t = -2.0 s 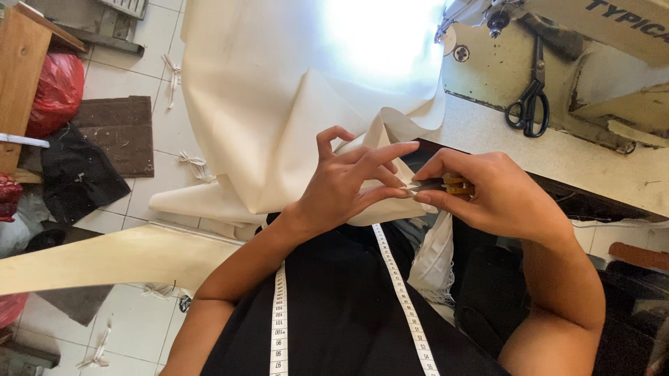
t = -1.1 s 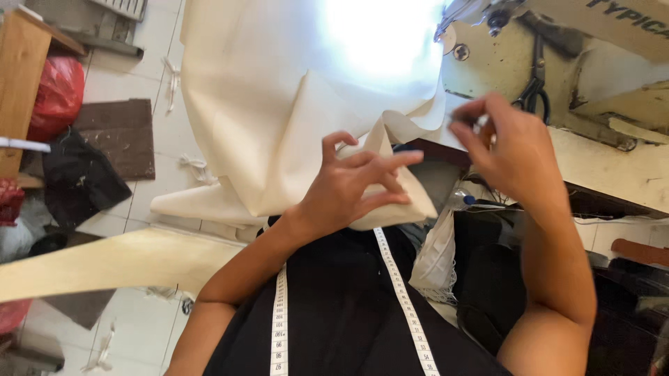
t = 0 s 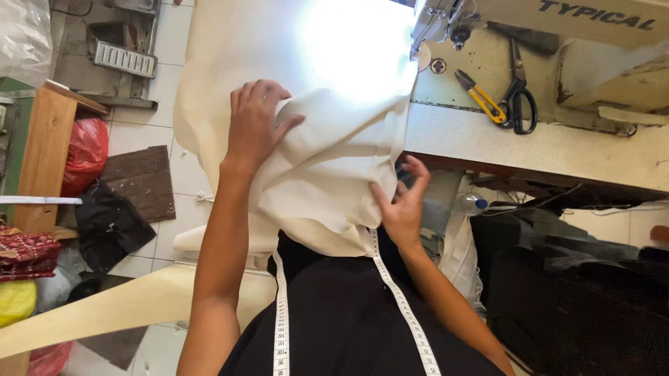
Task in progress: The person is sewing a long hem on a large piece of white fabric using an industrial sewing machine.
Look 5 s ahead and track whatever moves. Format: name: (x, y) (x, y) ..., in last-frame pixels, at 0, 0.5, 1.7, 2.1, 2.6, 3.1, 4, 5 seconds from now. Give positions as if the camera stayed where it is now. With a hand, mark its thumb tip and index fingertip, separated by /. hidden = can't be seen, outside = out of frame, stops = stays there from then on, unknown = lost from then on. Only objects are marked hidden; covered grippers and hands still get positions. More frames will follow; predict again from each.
large white fabric: (303, 120) (302, 124) (303, 126) (294, 131) (301, 129) (302, 127) (298, 116) (300, 84)
left hand: (305, 120)/(288, 92) (361, 238)/(389, 238) (371, 118)/(353, 113) (382, 182)/(373, 178) (396, 136)/(397, 124) (387, 148)/(392, 120) (386, 144)/(397, 114) (396, 88)/(404, 54)
right hand: (375, 184)/(408, 159) (400, 200)/(402, 194) (375, 194)/(377, 200) (405, 167)/(402, 164) (399, 138)/(393, 137) (407, 141)/(394, 137) (410, 130)/(398, 130) (413, 79)/(405, 71)

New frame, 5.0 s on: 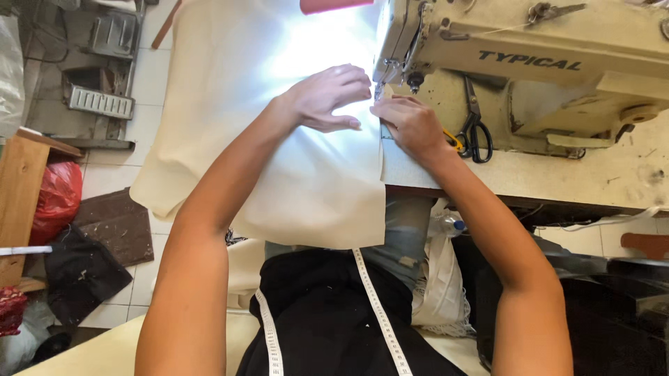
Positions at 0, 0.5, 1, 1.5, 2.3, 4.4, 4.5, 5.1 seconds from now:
large white fabric: (272, 125) (282, 120) (273, 119) (273, 150) (269, 175) (282, 149) (286, 149) (273, 160)
left hand: (361, 126)/(367, 94) (362, 128)/(372, 98) (360, 127)/(369, 97) (358, 137)/(360, 118) (333, 256)/(330, 240) (370, 180)/(354, 185) (364, 195)/(350, 199) (282, 300)/(280, 302)
right hand: (378, 116)/(370, 109) (656, 55)/(668, 37) outside (412, 178)/(403, 173) (341, 193)/(323, 198) unknown

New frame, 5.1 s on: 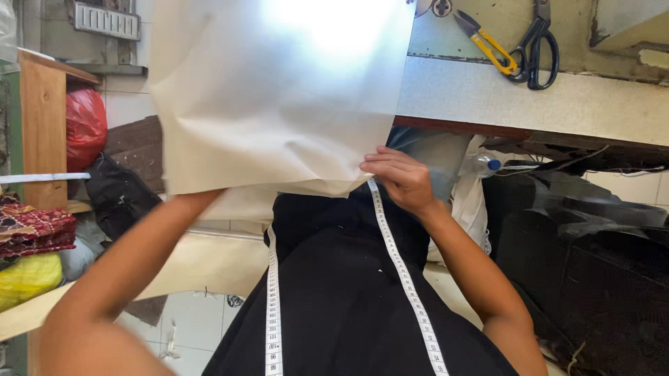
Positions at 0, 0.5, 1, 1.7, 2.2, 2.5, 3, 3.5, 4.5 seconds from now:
large white fabric: (282, 94) (280, 87) (283, 78) (279, 62) (273, 30) (277, 4) outside outside outside
left hand: (296, 247)/(295, 247) (361, 132)/(378, 104) (360, 108)/(383, 102) (361, 88)/(382, 83) (364, 54)/(385, 45) (370, 31)/(393, 18) outside outside (355, 46)/(356, 49)
right hand: (372, 168)/(362, 168) (372, 175)/(364, 170) (378, 178)/(370, 175) (382, 160)/(373, 158) (393, 125)/(386, 114) (399, 98)/(392, 88) (404, 54)/(398, 48) (401, 47)/(392, 28) (382, 58)/(384, 54)

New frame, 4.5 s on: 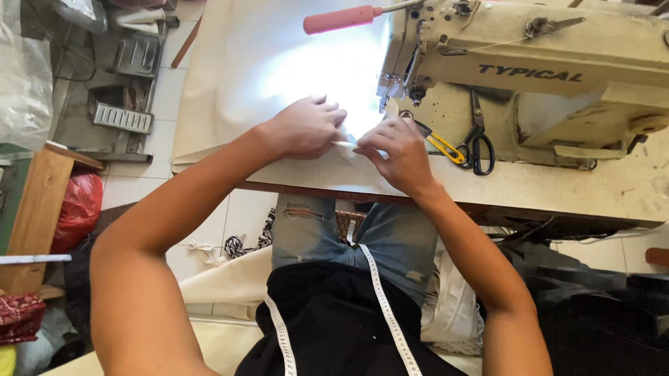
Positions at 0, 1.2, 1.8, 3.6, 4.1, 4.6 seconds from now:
large white fabric: (277, 68) (271, 103) (269, 111) (289, 111) (288, 109) (276, 112)
left hand: (337, 140)/(338, 142) (347, 157)/(338, 151) (368, 157)/(361, 145) (327, 70)/(325, 57) unknown
right hand: (358, 149)/(359, 146) (368, 165)/(367, 162) (361, 172)/(360, 172) (356, 171)/(353, 169) stops

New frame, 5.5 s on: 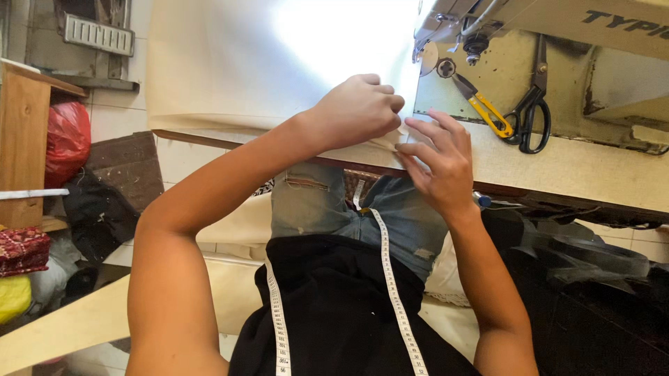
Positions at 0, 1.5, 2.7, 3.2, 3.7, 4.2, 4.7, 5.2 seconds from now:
large white fabric: (282, 63) (278, 50) (274, 25) (277, 17) (281, 13) (285, 11) (291, 11) (293, 10)
yellow-handled thread snips: (484, 107) (484, 107) (484, 107) (484, 107) (484, 107) (471, 70) (451, 55) (450, 55)
left hand: (393, 120)/(384, 125) (391, 140)/(391, 121) (406, 85)/(401, 63) (406, 86)/(403, 67) (406, 58)/(400, 64) (411, 62)/(405, 59) (403, 58)/(421, 62) (402, 60)/(421, 64)
right hand: (398, 150)/(399, 147) (406, 132)/(402, 133) (414, 81)/(416, 72) unknown

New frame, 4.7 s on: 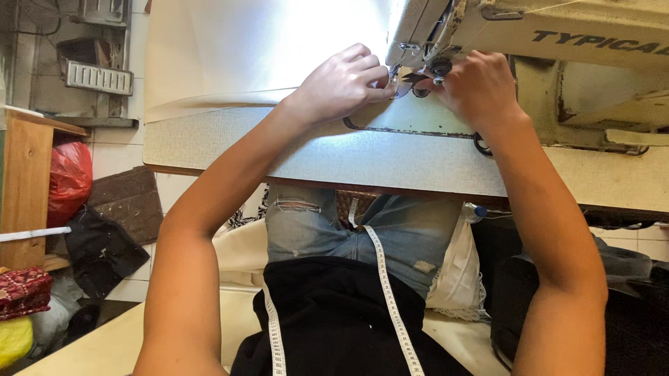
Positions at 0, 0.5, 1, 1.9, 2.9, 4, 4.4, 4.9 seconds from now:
large white fabric: (267, 52) (268, 51) (268, 51) (266, 47) (254, 11) (262, 178) (259, 184) (265, 180)
yellow-handled thread snips: (423, 78) (423, 79) (424, 78) (423, 78) (505, 104) (535, 122) stops
left hand: (376, 86)/(393, 89) (375, 88)/(393, 90) (376, 87)/(394, 90) (377, 92)/(394, 91) (282, 76)/(280, 37) (286, 247)/(281, 241) (360, 283)/(360, 273) (365, 212)/(377, 206)
right hand: (418, 90)/(465, 97) (413, 86)/(464, 102) (416, 86)/(462, 96) (410, 85)/(460, 96) (494, 112)/(497, 84) (352, 219)/(371, 204) (376, 225)/(400, 203) (384, 216)/(376, 213)

